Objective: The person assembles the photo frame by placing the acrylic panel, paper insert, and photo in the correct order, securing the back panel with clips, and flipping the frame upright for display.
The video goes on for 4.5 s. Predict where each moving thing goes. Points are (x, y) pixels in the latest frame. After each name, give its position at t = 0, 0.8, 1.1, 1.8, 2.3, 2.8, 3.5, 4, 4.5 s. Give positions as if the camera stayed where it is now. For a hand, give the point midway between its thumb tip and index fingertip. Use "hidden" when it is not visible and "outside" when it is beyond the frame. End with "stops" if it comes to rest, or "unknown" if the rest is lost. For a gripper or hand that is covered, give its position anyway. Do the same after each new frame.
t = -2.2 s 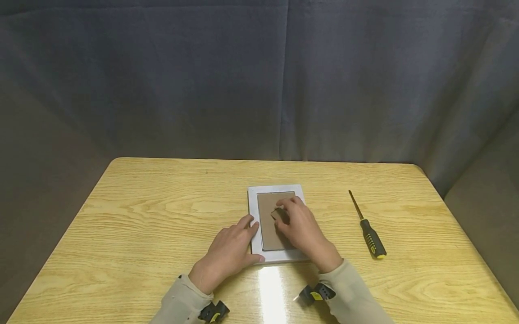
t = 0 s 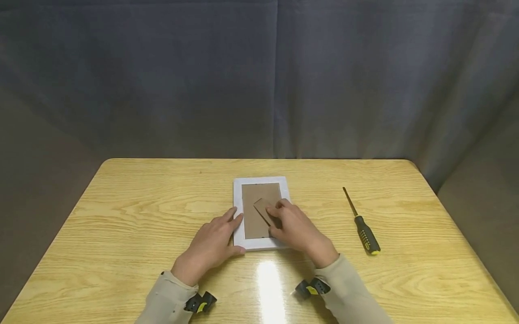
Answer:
black and yellow screwdriver: (361, 223) (361, 223) (361, 223) (361, 223) (361, 223) (361, 223) (360, 221) (361, 219) (357, 204)
right hand: (269, 214) (265, 213) (266, 213) (267, 211) (282, 203) (306, 203) (341, 209) (348, 213) (348, 194)

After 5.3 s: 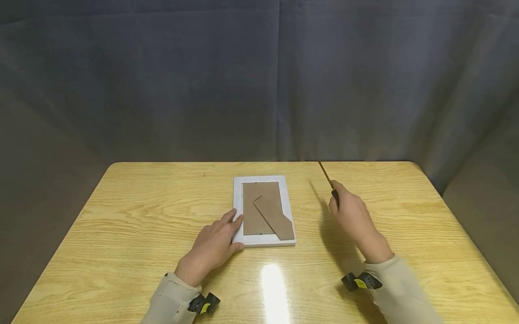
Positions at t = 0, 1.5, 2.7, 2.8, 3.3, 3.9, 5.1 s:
black and yellow screwdriver: (336, 195) (313, 187) (307, 185) (305, 185) (300, 192) (295, 199) (295, 207)
right hand: (329, 187) (308, 182) (297, 177) (296, 178) (291, 183) (287, 192) (288, 201)

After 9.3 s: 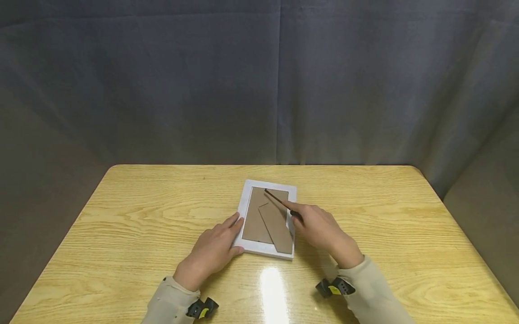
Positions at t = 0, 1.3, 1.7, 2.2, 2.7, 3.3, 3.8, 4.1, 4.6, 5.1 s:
black and yellow screwdriver: (294, 213) (278, 224) (278, 224) (278, 225) (278, 225) (278, 226) (277, 226) (278, 227) (278, 227) (281, 222)
right hand: (286, 206) (273, 217) (274, 219) (274, 219) (274, 220) (275, 219) (274, 220) (274, 220) (275, 220) (276, 216)

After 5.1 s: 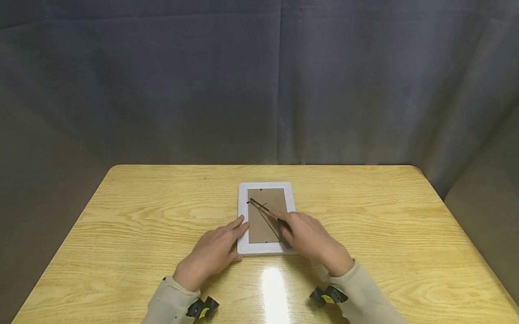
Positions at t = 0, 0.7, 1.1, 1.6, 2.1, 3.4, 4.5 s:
white photo frame: (267, 216) (257, 208) stops
brown back panel with stand: (267, 215) (257, 207) stops
black and yellow screwdriver: (281, 222) (293, 215) (298, 213) stops
right hand: (276, 215) (285, 207) (290, 206) stops

